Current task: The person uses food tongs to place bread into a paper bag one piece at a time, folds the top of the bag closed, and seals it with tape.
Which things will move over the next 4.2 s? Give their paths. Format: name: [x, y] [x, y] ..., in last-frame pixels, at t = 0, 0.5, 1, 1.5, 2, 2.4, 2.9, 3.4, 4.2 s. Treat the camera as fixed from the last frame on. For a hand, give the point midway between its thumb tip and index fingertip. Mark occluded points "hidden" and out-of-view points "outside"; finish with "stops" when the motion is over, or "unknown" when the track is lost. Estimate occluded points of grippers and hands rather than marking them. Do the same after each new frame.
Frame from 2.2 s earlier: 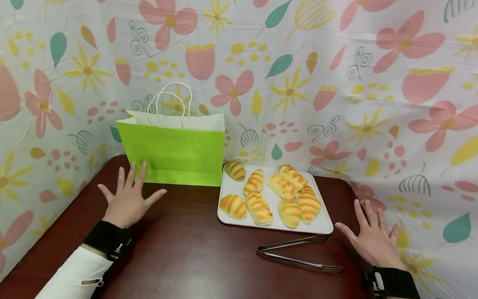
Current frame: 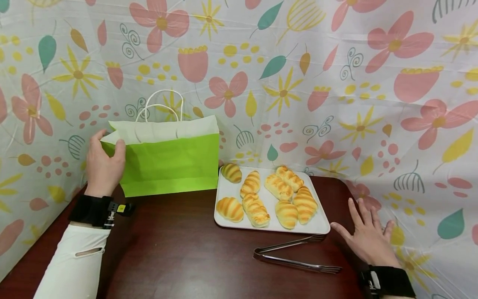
metal tongs: [294, 253] [294, 253] [294, 253] [294, 253] [294, 253] [294, 253] [269, 254] [273, 249] [299, 230]

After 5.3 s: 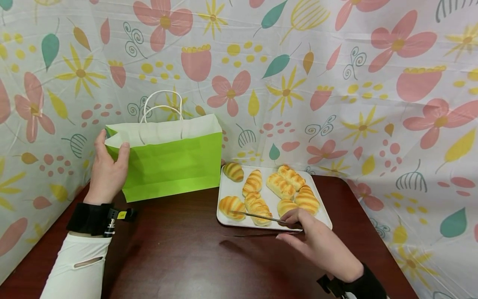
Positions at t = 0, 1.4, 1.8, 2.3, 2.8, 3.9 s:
metal tongs: [270, 226] [265, 236] [274, 217] [299, 196] [306, 193] [302, 192]
right hand: [291, 234] [277, 240] [290, 231] [318, 211] [327, 208] [322, 207]

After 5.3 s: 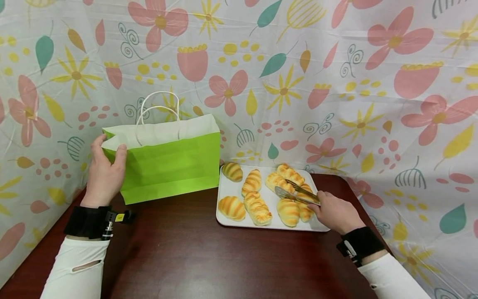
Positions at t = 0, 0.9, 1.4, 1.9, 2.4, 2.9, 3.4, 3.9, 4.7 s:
metal tongs: [300, 194] [298, 188] [295, 177] [291, 167] [287, 158] [279, 147] [271, 137] [264, 126] [239, 115]
rectangular ridged bread roll: [280, 185] [278, 180] [275, 169] [270, 158] [264, 150] [255, 140] [245, 129] [237, 120] [211, 112]
right hand: [321, 205] [323, 201] [321, 191] [318, 181] [314, 170] [308, 161] [301, 149] [293, 137] [273, 124]

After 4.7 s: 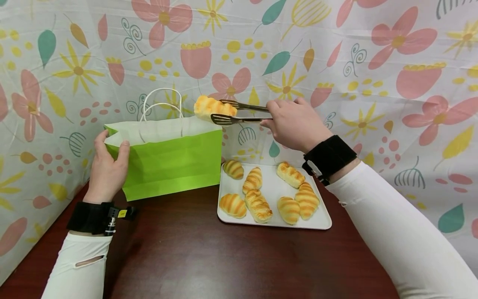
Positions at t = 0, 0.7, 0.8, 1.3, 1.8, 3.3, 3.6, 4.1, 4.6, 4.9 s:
metal tongs: [243, 113] [230, 110] [228, 112] [220, 117] [217, 116] [210, 124] [209, 126] [206, 130] [206, 133] [204, 133]
rectangular ridged bread roll: [215, 110] [202, 109] [202, 111] [195, 122] [194, 121] [194, 134] [196, 136] [199, 138] hidden hidden
right hand: [277, 122] [262, 116] [259, 116] [249, 114] [244, 107] [238, 113] [236, 117] [234, 120] [233, 123] [232, 124]

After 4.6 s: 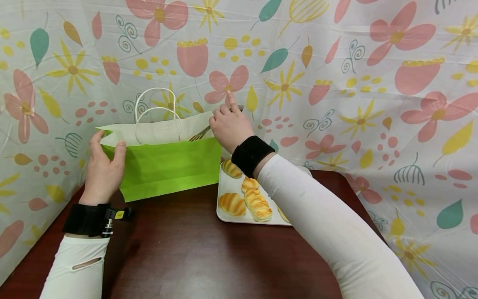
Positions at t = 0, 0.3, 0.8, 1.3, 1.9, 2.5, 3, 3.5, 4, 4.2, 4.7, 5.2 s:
metal tongs: [203, 132] [201, 133] [202, 130] [203, 128] [212, 126] [216, 123] [220, 120] [230, 114] [247, 114] [254, 119] [284, 138] [305, 153]
right hand: [231, 122] [230, 122] [232, 123] [233, 122] [239, 118] [241, 119] [245, 118] [257, 117] [273, 121] [280, 128] [306, 148] [328, 163]

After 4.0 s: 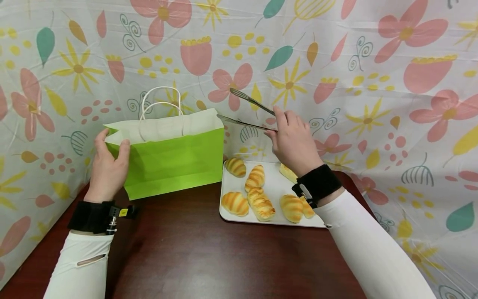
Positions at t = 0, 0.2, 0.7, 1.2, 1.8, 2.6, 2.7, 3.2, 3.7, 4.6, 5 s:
metal tongs: [250, 113] [257, 117] [288, 137] [310, 152] [317, 172] [313, 179] stops
right hand: [277, 120] [283, 127] [310, 147] [332, 163] [335, 180] [331, 192] stops

